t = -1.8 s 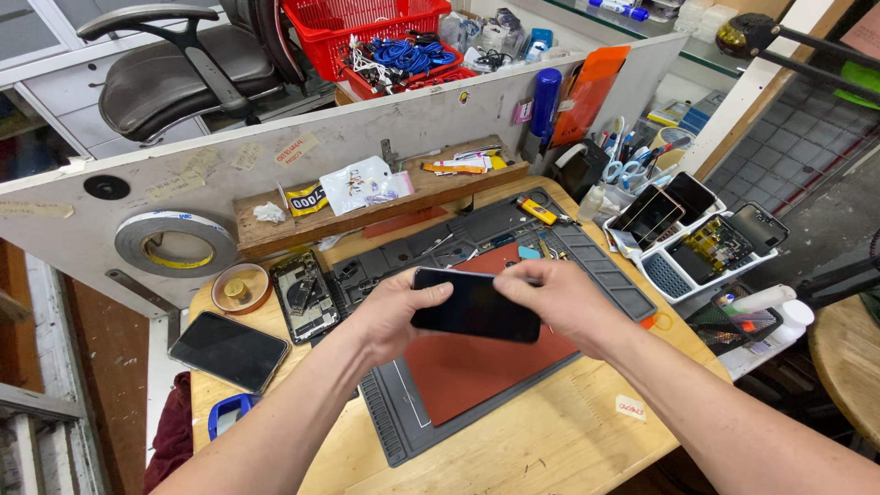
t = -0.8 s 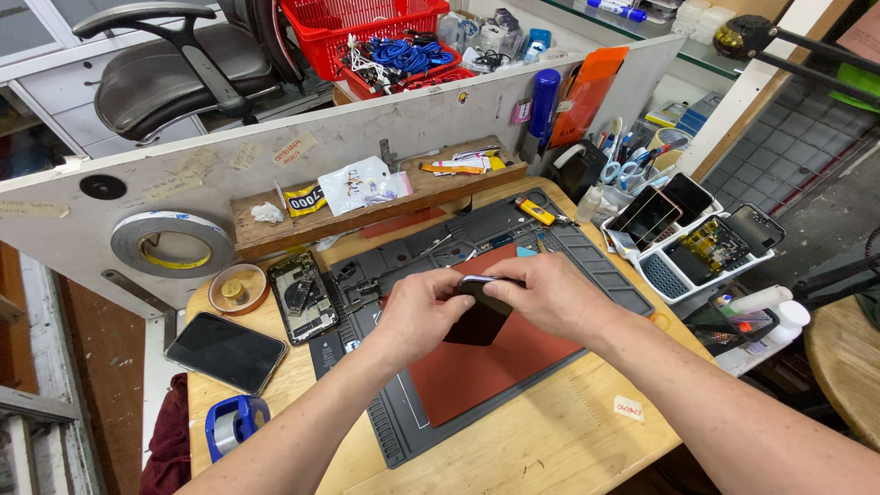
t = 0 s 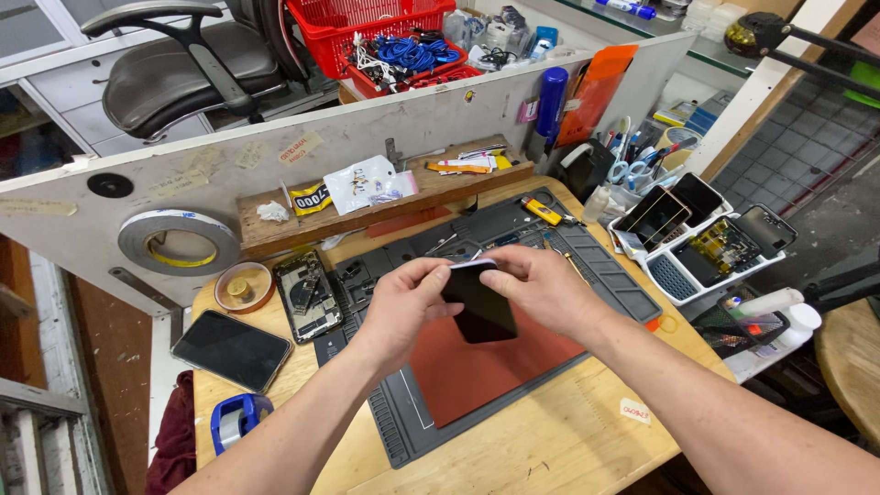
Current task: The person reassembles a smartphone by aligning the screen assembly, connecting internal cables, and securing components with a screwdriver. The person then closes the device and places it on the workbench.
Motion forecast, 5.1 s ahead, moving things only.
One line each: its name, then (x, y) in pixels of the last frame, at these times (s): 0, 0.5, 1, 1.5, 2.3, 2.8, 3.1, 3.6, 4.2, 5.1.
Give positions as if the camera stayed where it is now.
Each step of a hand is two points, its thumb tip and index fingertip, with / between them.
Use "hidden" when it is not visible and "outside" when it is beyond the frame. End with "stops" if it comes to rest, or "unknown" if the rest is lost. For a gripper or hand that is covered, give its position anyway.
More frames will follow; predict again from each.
black-screen iPhone with lilac edges: (480, 301) (487, 314) (475, 279) (480, 283) (477, 297) (468, 308) (455, 314) (458, 308) (467, 300) (465, 305)
left hand: (443, 266)/(455, 266) (458, 276)/(465, 282) (423, 262)/(433, 270) (462, 267)/(467, 271) (441, 271)/(468, 273) (433, 286)/(456, 289) (421, 291)/(446, 295) (426, 283)/(451, 286) (438, 273)/(458, 274) (435, 279)/(455, 281)
right hand: (491, 282)/(484, 268) (487, 295)/(485, 296) (516, 252)/(507, 271) (502, 265)/(499, 284) (497, 297)/(491, 265) (488, 306)/(478, 279) (476, 309)/(465, 284) (478, 303)/(466, 280) (489, 302)/(479, 273) (486, 305)/(475, 278)

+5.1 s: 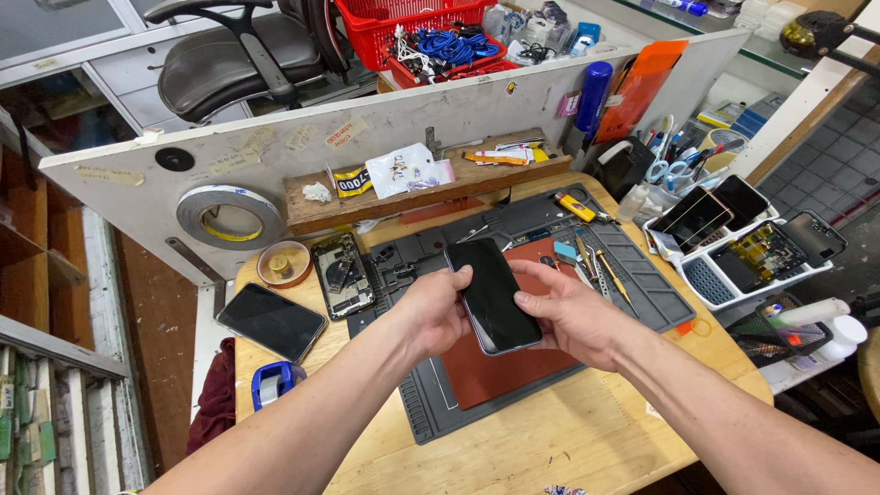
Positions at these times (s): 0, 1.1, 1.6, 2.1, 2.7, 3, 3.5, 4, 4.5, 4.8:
black-screen iPhone with lilac edges: (494, 294) (492, 295) (490, 294) (492, 294) (493, 291) (494, 287) (514, 279) (522, 280) (507, 284) (577, 247)
left hand: (465, 267)/(484, 270) (464, 267)/(482, 270) (463, 267)/(483, 270) (462, 267)/(482, 271) (464, 264)/(485, 270) (468, 261)/(486, 266) (491, 252)/(506, 256) (506, 279)/(500, 276) (495, 280)/(504, 286) (532, 281)/(532, 283)
right hand: (516, 294)/(505, 268) (515, 293)/(503, 266) (513, 293)/(503, 267) (515, 290)/(505, 265) (516, 286)/(503, 261) (518, 286)/(506, 260) (516, 283)/(517, 271) (530, 271)/(530, 268) (498, 315)/(529, 248) (566, 284)/(594, 240)

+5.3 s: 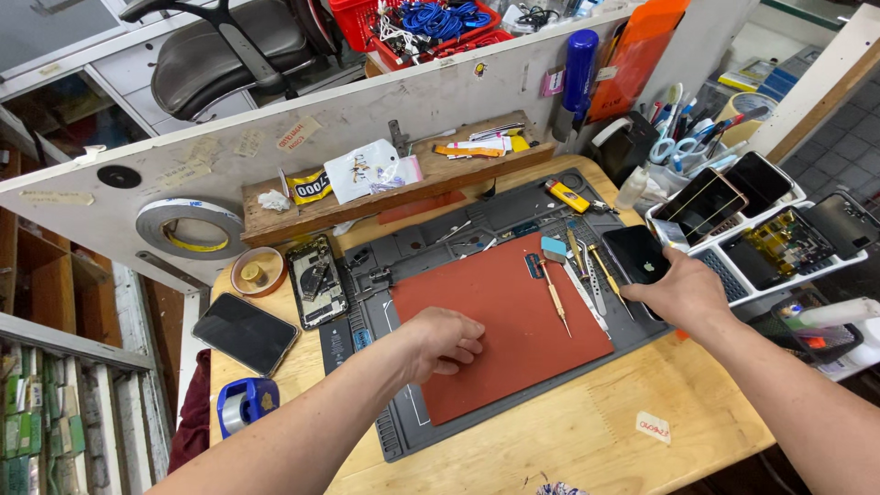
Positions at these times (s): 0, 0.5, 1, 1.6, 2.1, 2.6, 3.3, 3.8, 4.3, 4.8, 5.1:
black-screen iPhone with lilac edges: (643, 267) (648, 294) stops
open phone chassis with yellow tape: (316, 281) (316, 281) (316, 281) (318, 269) (334, 290) (469, 323) stops
narrow phone logic board: (318, 278) (318, 278) (318, 278) (318, 278) (339, 285) (469, 319) (472, 308) (424, 327) (424, 339) stops
left hand: (481, 328)/(484, 333) (432, 312)/(434, 313) (296, 276)/(293, 278) (294, 277)/(292, 276) (314, 291)/(317, 293) (446, 320)/(440, 327) (471, 319)/(454, 311) (427, 335)/(409, 322) (347, 263)/(348, 252) (405, 289)/(383, 295) (392, 290)/(386, 293)
right hand: (626, 295)/(667, 253) (619, 268)/(635, 248) (476, 316)/(478, 312) (472, 321)/(473, 314) (474, 316)/(474, 312) (500, 325)/(497, 318) (507, 318)/(505, 305) (511, 321)/(508, 307) (514, 324)/(509, 311) (511, 327)/(507, 312) (505, 315)/(507, 304)

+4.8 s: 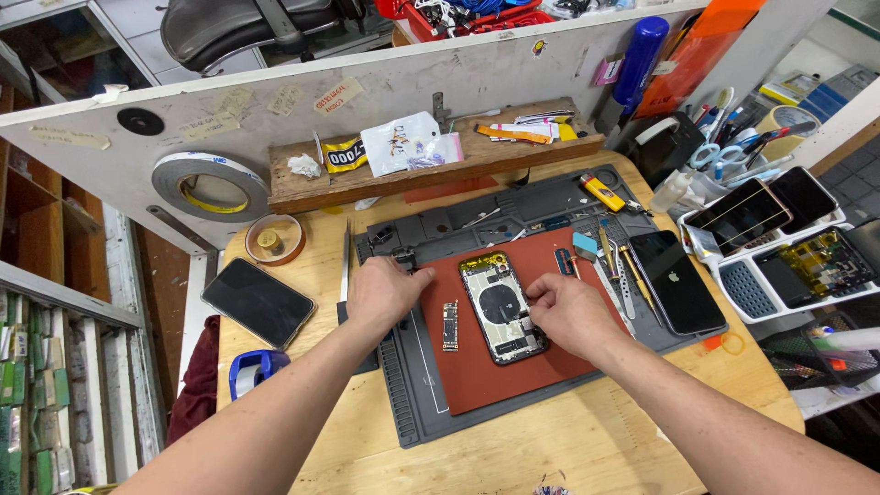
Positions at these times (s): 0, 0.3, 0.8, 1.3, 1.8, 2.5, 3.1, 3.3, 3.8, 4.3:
small black flex cable with metal bracket: (401, 258) (400, 261) (482, 302) (513, 277) (481, 271) (485, 271) stops
left hand: (426, 275)/(402, 281) (413, 276)/(406, 279) (482, 321)/(476, 325) (501, 315)/(484, 304) (463, 271)/(458, 244) (461, 258)/(467, 253) (461, 267)/(466, 250) (470, 264)/(469, 252) stops
right hand: (537, 313)/(531, 299) (532, 302)/(533, 290) (483, 292)/(488, 301) (510, 290)/(509, 295) (493, 271)/(497, 275) (499, 266)/(503, 270) (496, 257)/(499, 261) (495, 259)/(499, 267) (493, 267)/(504, 260) (498, 288)/(486, 265)

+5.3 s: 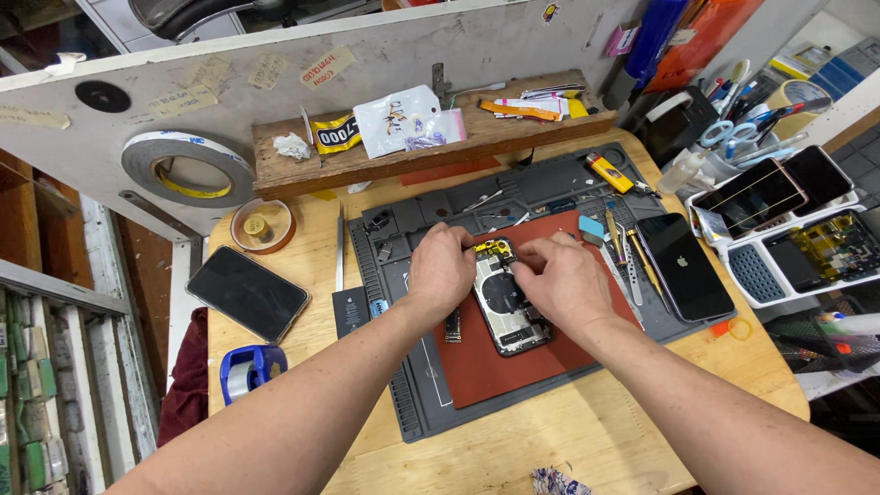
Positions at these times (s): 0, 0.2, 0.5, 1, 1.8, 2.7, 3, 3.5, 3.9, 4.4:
narrow phone logic board: (452, 323) (452, 323) (452, 323) (452, 323) (453, 313) (510, 287) (509, 280) stops
small black flex cable with metal bracket: (505, 263) (507, 263) (506, 262) (513, 265) (532, 226) stops
left hand: (468, 253)/(469, 246) (468, 253)/(470, 245) (468, 254)/(468, 246) (458, 259)/(463, 244) (448, 318)/(433, 305) (502, 273)/(498, 275) (491, 275)/(497, 275) (492, 286)/(493, 279) stops
right hand: (515, 267)/(520, 255) (504, 278)/(512, 257) (504, 272)/(511, 260) (524, 260)/(529, 258) (541, 259)/(541, 249) (504, 301)/(515, 288) (518, 296)/(523, 284) stops

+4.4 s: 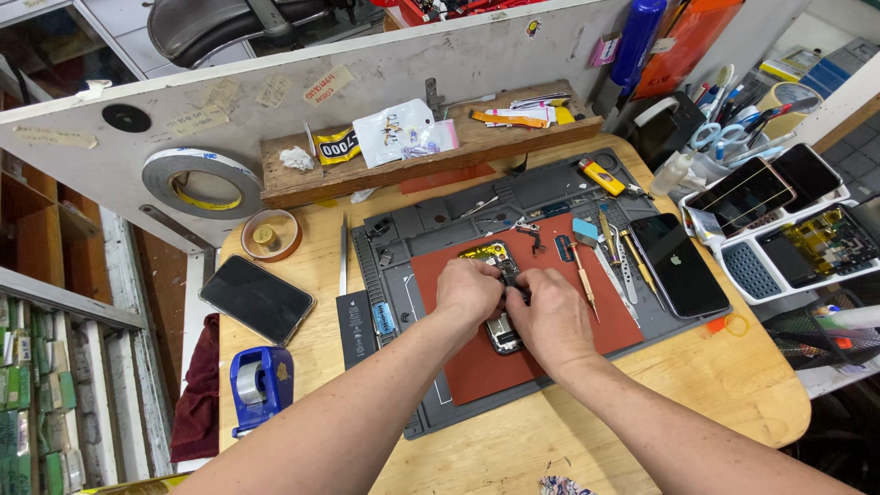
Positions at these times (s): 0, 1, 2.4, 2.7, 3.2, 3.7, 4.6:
left hand: (496, 289)/(498, 278) (478, 301)/(470, 267) (507, 309)/(518, 290) (500, 305)/(511, 291) (505, 300)/(511, 285) (511, 304)/(515, 283) (514, 301)/(515, 285)
right hand: (511, 291)/(524, 282) (506, 293)/(519, 283) (534, 300)/(529, 291) (536, 305)/(521, 292) (535, 307)/(527, 295) (528, 302)/(529, 300) (536, 319)/(530, 304)

